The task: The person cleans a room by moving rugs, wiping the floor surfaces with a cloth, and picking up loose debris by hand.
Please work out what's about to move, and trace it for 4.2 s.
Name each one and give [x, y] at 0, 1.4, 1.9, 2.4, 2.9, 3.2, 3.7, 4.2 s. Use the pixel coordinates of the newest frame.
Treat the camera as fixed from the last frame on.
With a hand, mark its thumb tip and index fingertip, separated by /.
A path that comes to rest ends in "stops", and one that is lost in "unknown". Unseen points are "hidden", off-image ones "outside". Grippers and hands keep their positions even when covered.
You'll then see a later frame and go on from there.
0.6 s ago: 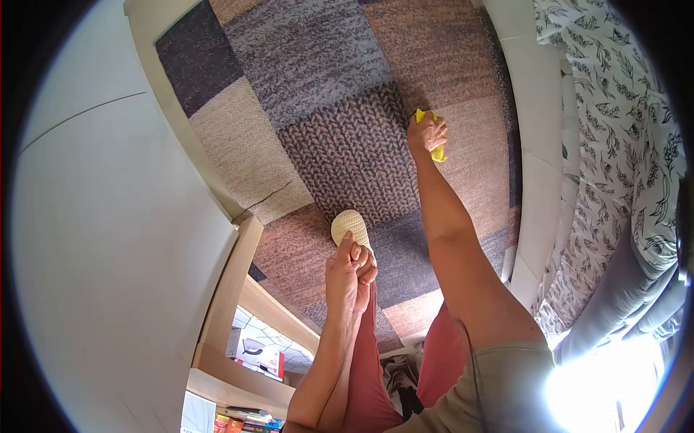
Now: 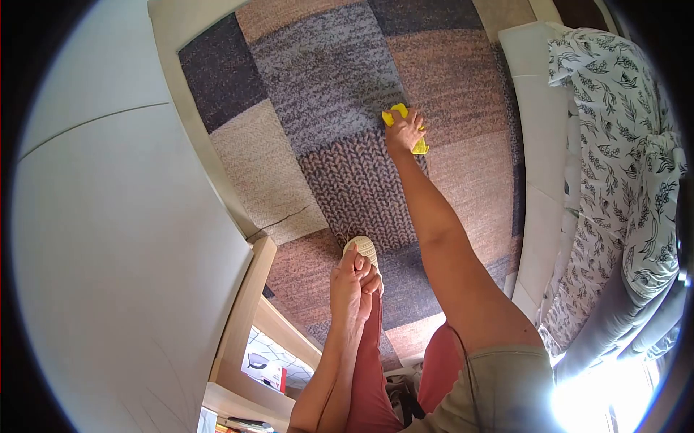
yellow cleaning cloth: [406, 128] [449, 90] [401, 67] [399, 66] [381, 98] [382, 94] [498, 12] hidden
left hand: [354, 242]/[358, 265] [356, 229]/[361, 255] [356, 194]/[365, 218] [354, 201]/[366, 223] [356, 214]/[367, 235] [342, 214]/[356, 233] [426, 55]/[470, 82] unknown
right hand: [390, 118]/[390, 110] [442, 72]/[449, 68] [377, 61]/[382, 54] [381, 65]/[379, 56] [367, 101]/[359, 93] [363, 93]/[362, 87] outside unknown

